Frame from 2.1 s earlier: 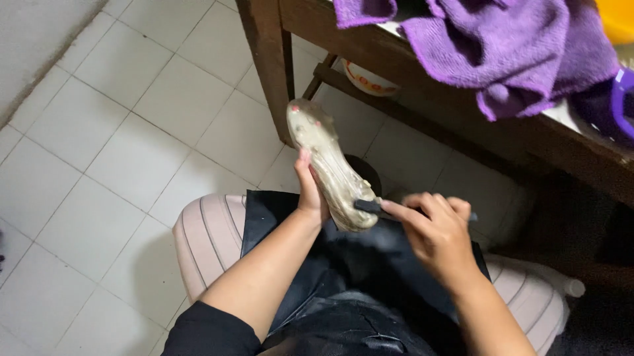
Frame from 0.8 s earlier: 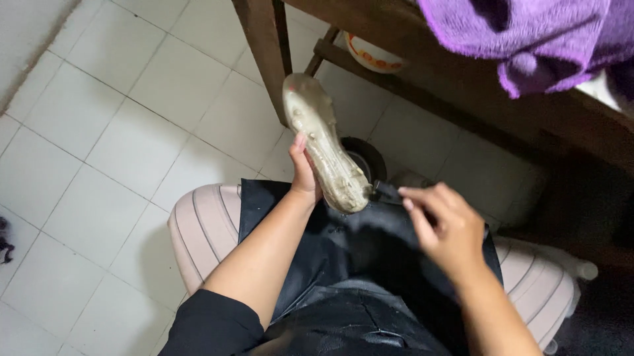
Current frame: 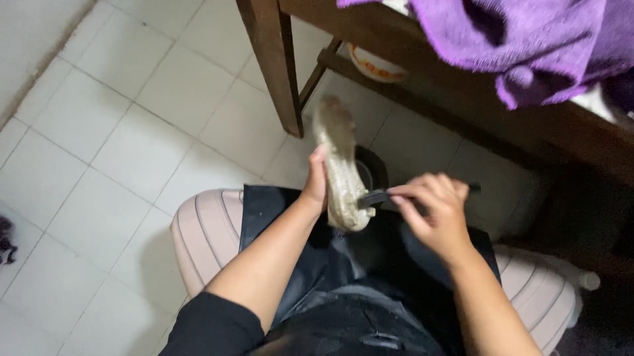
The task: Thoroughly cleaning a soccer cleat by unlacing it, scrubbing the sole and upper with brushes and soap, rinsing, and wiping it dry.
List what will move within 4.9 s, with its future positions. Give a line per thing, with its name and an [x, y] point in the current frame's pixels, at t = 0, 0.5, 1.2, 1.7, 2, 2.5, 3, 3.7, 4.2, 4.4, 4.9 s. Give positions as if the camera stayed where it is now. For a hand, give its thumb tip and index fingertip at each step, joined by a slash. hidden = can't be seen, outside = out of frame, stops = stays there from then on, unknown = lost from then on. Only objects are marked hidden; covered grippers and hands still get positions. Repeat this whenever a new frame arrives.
white soccer cleat: [341, 166] [349, 171] [338, 168] [341, 175] [340, 172] [328, 166] [332, 168] [334, 164] [341, 160] [337, 155] outside
thin black scrub brush: [416, 195] [426, 181] [417, 189] [403, 185] [389, 200] [392, 203] [392, 191] [429, 194] [406, 198] [433, 204] outside
left hand: [321, 143]/[346, 141] [333, 145]/[359, 147] [313, 140]/[354, 154] [321, 142]/[364, 158] [313, 139]/[360, 159] [297, 133]/[344, 148] [305, 138]/[337, 143] [323, 130]/[305, 130] [349, 140]/[327, 129] [338, 140]/[311, 124] outside
right hand: [393, 201]/[390, 195] [400, 187]/[400, 185] [398, 191]/[394, 189] [383, 184]/[379, 183] [373, 203]/[369, 200] [376, 200]/[373, 198] [380, 190]/[377, 185] [404, 198]/[403, 192] [377, 207]/[375, 201] [400, 213]/[400, 208] outside

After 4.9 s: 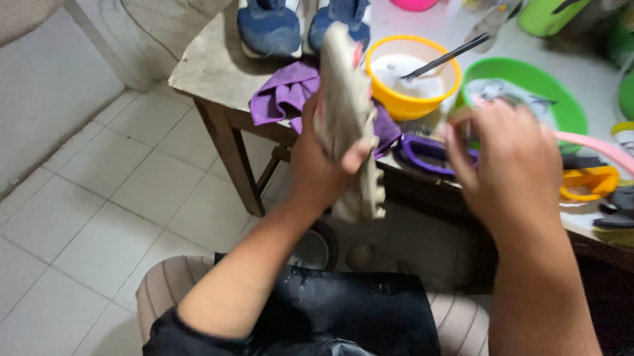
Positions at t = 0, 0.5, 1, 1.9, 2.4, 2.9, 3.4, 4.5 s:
white soccer cleat: [349, 124] [350, 138] [271, 236] [280, 243] [297, 242] [297, 243] [299, 249] [297, 244]
thin black scrub brush: [471, 124] [446, 60] stops
translucent plastic water bottle: [362, 257] [362, 257] [362, 257] [362, 248] [367, 233] [377, 239] stops
left hand: [367, 143]/[325, 87] [355, 137]/[341, 95] [259, 210]/[282, 217] [272, 219]/[288, 232] [297, 212]/[300, 228] [298, 211]/[293, 232] [296, 218]/[291, 236] [311, 212]/[306, 226]
right hand: [447, 131]/[461, 132] [418, 123]/[401, 121] [365, 245]/[368, 247] [350, 237]/[361, 230] [327, 249]/[325, 234] [331, 250]/[338, 249] stops

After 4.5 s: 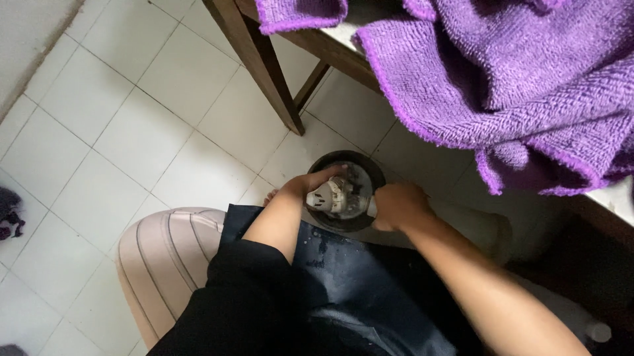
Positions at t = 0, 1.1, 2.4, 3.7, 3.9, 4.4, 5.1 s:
white soccer cleat: [332, 196] [325, 191] [329, 203] [315, 242] [317, 217] [316, 232] [324, 256]
purple microfiber cloth: [500, 84] [500, 84] [500, 84] [335, 222] [410, 213] [406, 189] [382, 199]
translucent plastic water bottle: [446, 223] [401, 206] [403, 273] stops
left hand: [357, 164]/[348, 170] [333, 164]/[340, 156] [357, 130]/[388, 168] [342, 153]/[380, 155] [332, 154]/[374, 158] [310, 192]/[355, 201] [330, 220]/[364, 227]
right hand: [375, 217]/[385, 215] [382, 203]/[397, 186] [438, 90]/outside [370, 248]/[352, 239] [354, 249]/[355, 216] [460, 201]/[435, 205] [401, 176]/[421, 162]

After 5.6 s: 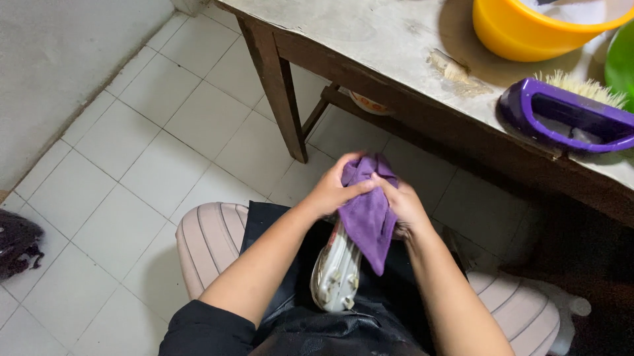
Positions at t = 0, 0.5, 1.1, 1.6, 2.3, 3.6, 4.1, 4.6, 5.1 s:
white soccer cleat: [344, 249] [349, 245] [348, 220] [349, 226] [349, 85] [433, 104] [341, 176] [336, 167] [338, 171]
thin black scrub brush: outside outside outside outside outside outside [404, 177] [385, 194] [390, 193]
purple microfiber cloth: [369, 206] [379, 198] [367, 178] [370, 183] outside [406, 97] stops
left hand: [380, 188]/[368, 156] [348, 168]/[346, 167] [354, 176]/[363, 184] [355, 195]/[360, 189] [307, 56]/[339, 23] [408, 50]/[474, 49] [339, 169]/[338, 140] [341, 160]/[329, 131] [345, 161]/[328, 135]
right hand: [373, 179]/[370, 181] [380, 176]/[375, 176] [384, 195]/[371, 178] [384, 189]/[375, 169] outside outside [382, 181]/[372, 175] [369, 200]/[363, 196] [367, 199]/[361, 193]

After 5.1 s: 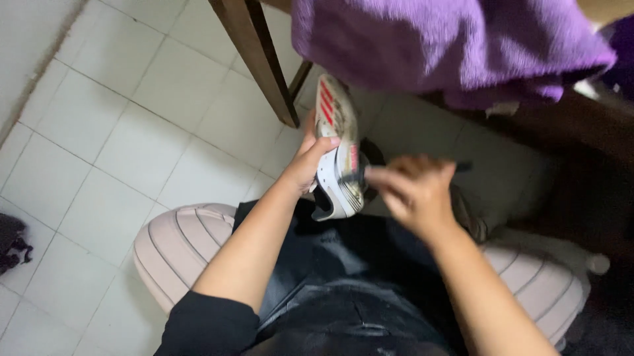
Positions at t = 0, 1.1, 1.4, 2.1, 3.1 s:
white soccer cleat: [338, 148] [328, 147] [328, 147] [312, 143] [325, 156]
thin black scrub brush: [404, 173] [395, 183] [389, 163] [405, 173] [409, 172]
left hand: [346, 137]/[323, 103] [319, 128]/[334, 126] [317, 124]/[336, 124] [296, 119]/[313, 117] [302, 127]/[332, 132]
right hand: [377, 183]/[369, 177] [369, 193]/[364, 187] [360, 168]/[354, 166] [378, 181]/[372, 178] [380, 178]/[378, 173]

